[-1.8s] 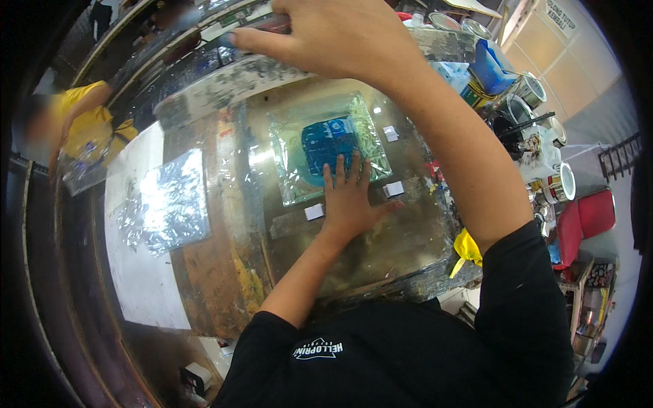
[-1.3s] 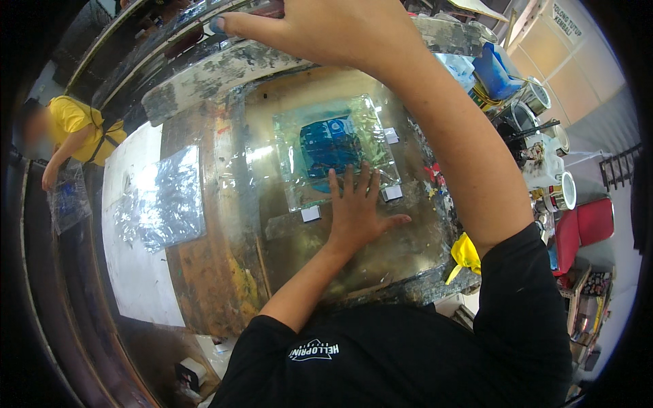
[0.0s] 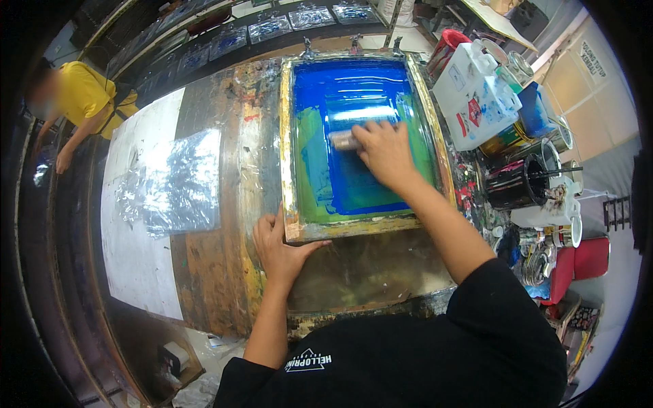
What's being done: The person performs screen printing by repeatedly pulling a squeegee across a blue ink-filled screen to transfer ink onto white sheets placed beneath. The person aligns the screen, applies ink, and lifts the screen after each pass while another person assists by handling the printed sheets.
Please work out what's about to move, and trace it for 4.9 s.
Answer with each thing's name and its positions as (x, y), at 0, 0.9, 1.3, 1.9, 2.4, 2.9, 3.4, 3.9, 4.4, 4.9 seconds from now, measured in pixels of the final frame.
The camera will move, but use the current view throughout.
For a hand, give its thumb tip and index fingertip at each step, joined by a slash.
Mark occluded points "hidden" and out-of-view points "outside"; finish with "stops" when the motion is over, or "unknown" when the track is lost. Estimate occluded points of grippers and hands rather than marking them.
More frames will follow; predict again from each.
wooden printing screen with blue ink: (359, 143) (363, 138) (370, 109) (358, 74) (336, 70) (333, 62) (359, 75) (371, 60) (372, 137) (361, 142)
small wooden squeegee: (353, 140) (361, 180) (366, 96) (368, 22) (375, 22) (380, 15) (362, 21) (348, 3) (358, 154) (356, 189)
clear plastic sheet: hidden hidden (385, 197) (370, 161) (194, 154) (135, 181) (135, 181) (135, 181) (135, 181) hidden
clear plastic sheet: hidden hidden hidden hidden hidden (185, 195) (284, 170) (370, 159) (384, 213) hidden
left hand: (323, 243)/(289, 214) (321, 231)/(274, 198) (306, 177)/(259, 148) (325, 202)/(314, 181) (196, 165)/(183, 147) (212, 203)/(205, 191) (354, 227)/(331, 172) (432, 241)/(414, 184) (313, 210)/(289, 185) (324, 240)/(288, 210)
right hand: (362, 151)/(358, 135) (367, 191)/(368, 170) (344, 106)/(390, 89) (342, 23)/(391, 27) (354, 21)/(393, 20) (354, 8)/(398, 20) (340, 24)/(398, 36) outside/(394, 29) (368, 159)/(375, 134) (370, 200)/(366, 182)

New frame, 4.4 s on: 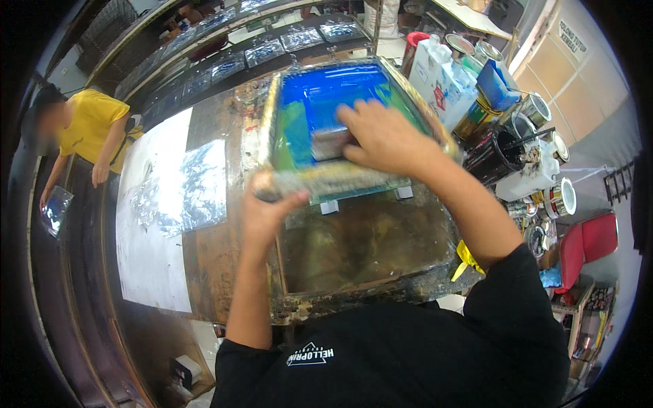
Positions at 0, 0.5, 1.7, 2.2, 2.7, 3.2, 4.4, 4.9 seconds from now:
wooden printing screen with blue ink: (345, 128) (345, 140) (346, 133) (327, 80) (308, 68) (306, 78) (334, 71) (342, 104)
small wooden squeegee: (335, 142) (344, 181) (350, 176) (324, 47) (328, 28) (339, 40) (313, 35) (328, 83)
clear plastic sheet: (362, 190) hidden hidden (352, 148) (287, 141) (164, 156) stops
clear plastic sheet: hidden hidden hidden hidden hidden (194, 196) (354, 152) (357, 163)
left hand: (303, 192)/(282, 176) (319, 229)/(286, 204) (306, 206)/(269, 182) (321, 197)/(302, 187) (249, 167)/(246, 163) (210, 206)/(189, 194) (419, 221)/(394, 172) (298, 159)/(277, 142)
right hand: (342, 144)/(347, 125) (358, 189)/(352, 174) (347, 184)/(362, 162) (304, 54)/(345, 44) (310, 33)/(347, 26) (317, 40)/(356, 37) (301, 39)/(352, 45) (317, 90)/(350, 75)

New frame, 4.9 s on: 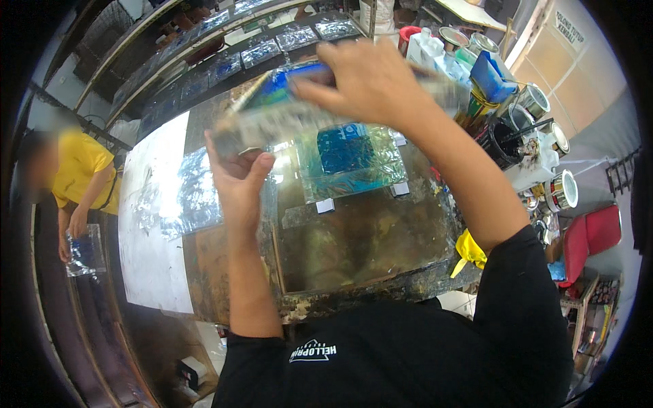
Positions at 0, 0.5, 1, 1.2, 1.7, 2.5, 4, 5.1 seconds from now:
wooden printing screen with blue ink: (332, 102) (341, 135) (335, 133) (336, 130) (333, 130) (317, 80) (294, 78) (311, 68)
small wooden squeegee: (316, 82) (350, 194) (332, 124) (331, 107) (334, 131) (299, 48) (324, 35) (283, 36)
clear plastic sheet: (350, 161) hidden hidden hidden hidden (343, 148) (139, 193) (139, 193)
clear plastic sheet: hidden hidden hidden hidden hidden hidden (200, 198) (346, 154)
left hand: (290, 159)/(270, 143) (315, 226)/(285, 207) (320, 229)/(285, 203) (324, 226)/(279, 194) (321, 220)/(273, 190) (318, 198)/(299, 189) (229, 215)/(211, 206) (417, 221)/(390, 174)
right hand: (304, 90)/(338, 73) (363, 204)/(358, 189) (345, 133)/(338, 120) (342, 113)/(337, 101) (347, 140)/(343, 126) (283, 56)/(326, 45) (307, 38)/(341, 31) (267, 34)/(322, 34)

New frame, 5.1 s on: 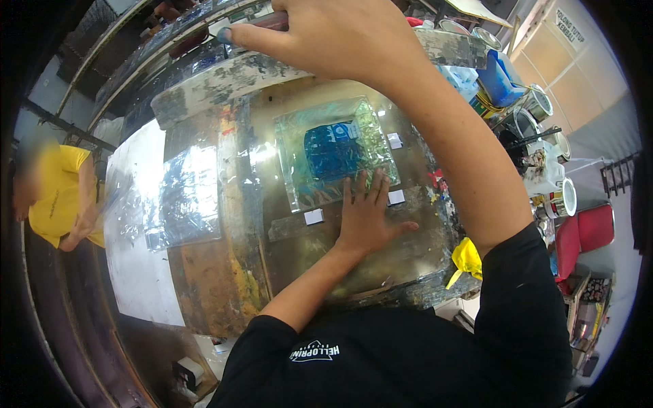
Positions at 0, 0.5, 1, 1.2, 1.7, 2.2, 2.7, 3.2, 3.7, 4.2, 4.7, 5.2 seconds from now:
wooden printing screen with blue ink: (296, 65) (306, 73) (330, 136) (329, 134) (329, 136) (324, 132) (320, 114) (295, 65) (268, 68) (270, 72) (295, 75) (305, 63)
small wooden squeegee: (260, 27) (274, 32) (339, 199) (333, 192) (312, 102) (322, 130) (313, 108) (282, 22) (300, 18) (306, 21) (299, 31) (272, 23)
clear plastic sheet: (336, 154) (334, 153) (334, 153) (334, 153) (334, 153) (334, 153) (334, 153) (339, 150) (184, 188) (90, 254) stops
clear plastic sheet: hidden hidden hidden hidden hidden hidden hidden hidden hidden (183, 202) (245, 181) (340, 152)
left hand: (412, 226)/(383, 175) (348, 183)/(311, 150) (304, 229)/(268, 206) (308, 233)/(268, 203) (308, 237)/(262, 205) (303, 229)/(255, 201) (272, 180)/(230, 160) (303, 196)/(282, 171) (167, 202)/(165, 197) (219, 220)/(202, 213) (290, 208)/(264, 187) (394, 225)/(374, 173)
right hand: (239, 26)/(310, 23) (248, 44)/(308, 34) (354, 205)/(348, 190) (350, 203)/(342, 184) (322, 106)/(318, 94) (336, 139)/(332, 124) (295, 119)/(335, 93) (262, 25)/(326, 23) (271, 28)/(323, 20) (281, 25)/(331, 21) (272, 40)/(325, 30) (260, 30)/(325, 32)

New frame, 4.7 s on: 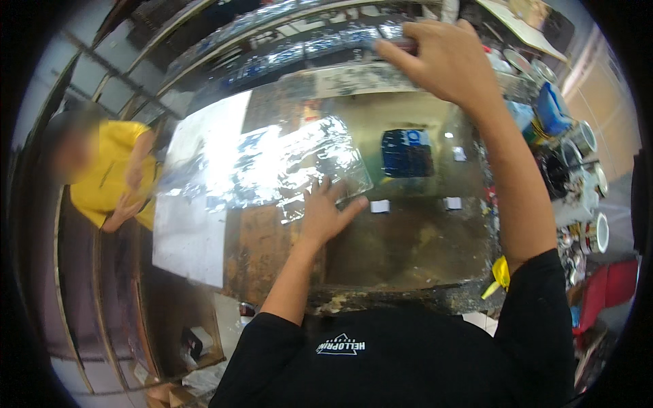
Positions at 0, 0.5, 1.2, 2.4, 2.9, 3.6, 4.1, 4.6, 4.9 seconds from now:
wooden printing screen with blue ink: (393, 80) (403, 72) (403, 119) (402, 140) (406, 135) (400, 67) (384, 76) (373, 76) (379, 78)
small wooden squeegee: (400, 46) (380, 34) (396, 126) (388, 98) (402, 182) (390, 32) (398, 41) (405, 43) (403, 45)
clear plastic sheet: (322, 165) (410, 157) (415, 189) hidden hidden (406, 160) (295, 142) (261, 144) (261, 144)
left hand: (357, 199)/(335, 177) (446, 233)/(436, 183) (360, 174)/(338, 152) (367, 226)/(325, 188) (362, 211)/(326, 181) (369, 195)/(350, 167) (248, 155)/(238, 139) (271, 199)/(260, 191) (267, 180)/(265, 180)
right hand: (380, 48)/(418, 48) (373, 37)/(417, 50) (401, 130)/(415, 112) (399, 105)/(393, 93) (409, 190)/(416, 173) (378, 34)/(422, 44) (383, 41)/(418, 43) (386, 44)/(424, 48) (387, 47)/(422, 47)

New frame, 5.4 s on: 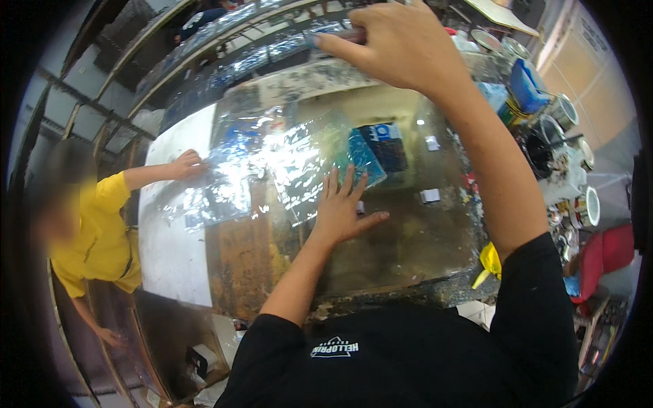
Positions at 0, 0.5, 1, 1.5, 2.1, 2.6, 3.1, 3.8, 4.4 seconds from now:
wooden printing screen with blue ink: (352, 78) (358, 73) (366, 113) (373, 139) (370, 138) (370, 134) (364, 105) (318, 58) (322, 67)
small wooden squeegee: (343, 38) (333, 35) (355, 108) (373, 193) (354, 96) (363, 138) (355, 99) (340, 15) (351, 30)
clear plastic sheet: (324, 165) (382, 152) (383, 179) (383, 179) (383, 179) (383, 179) (383, 179) (325, 161) (187, 181)
left hand: (384, 215)/(363, 175) (430, 235)/(419, 180) (301, 172)/(268, 144) (341, 230)/(311, 205) (343, 234)/(297, 195) (339, 222)/(296, 192) (311, 166)/(262, 144) (271, 177)/(270, 168) (253, 208)/(240, 202)
right hand: (325, 42)/(381, 47) (319, 38)/(375, 45) (354, 114)/(374, 92) (386, 203)/(382, 187) (363, 99)/(356, 88) (376, 147)/(373, 134) (339, 107)/(376, 91) (314, 18)/(365, 22) (329, 36)/(372, 31)

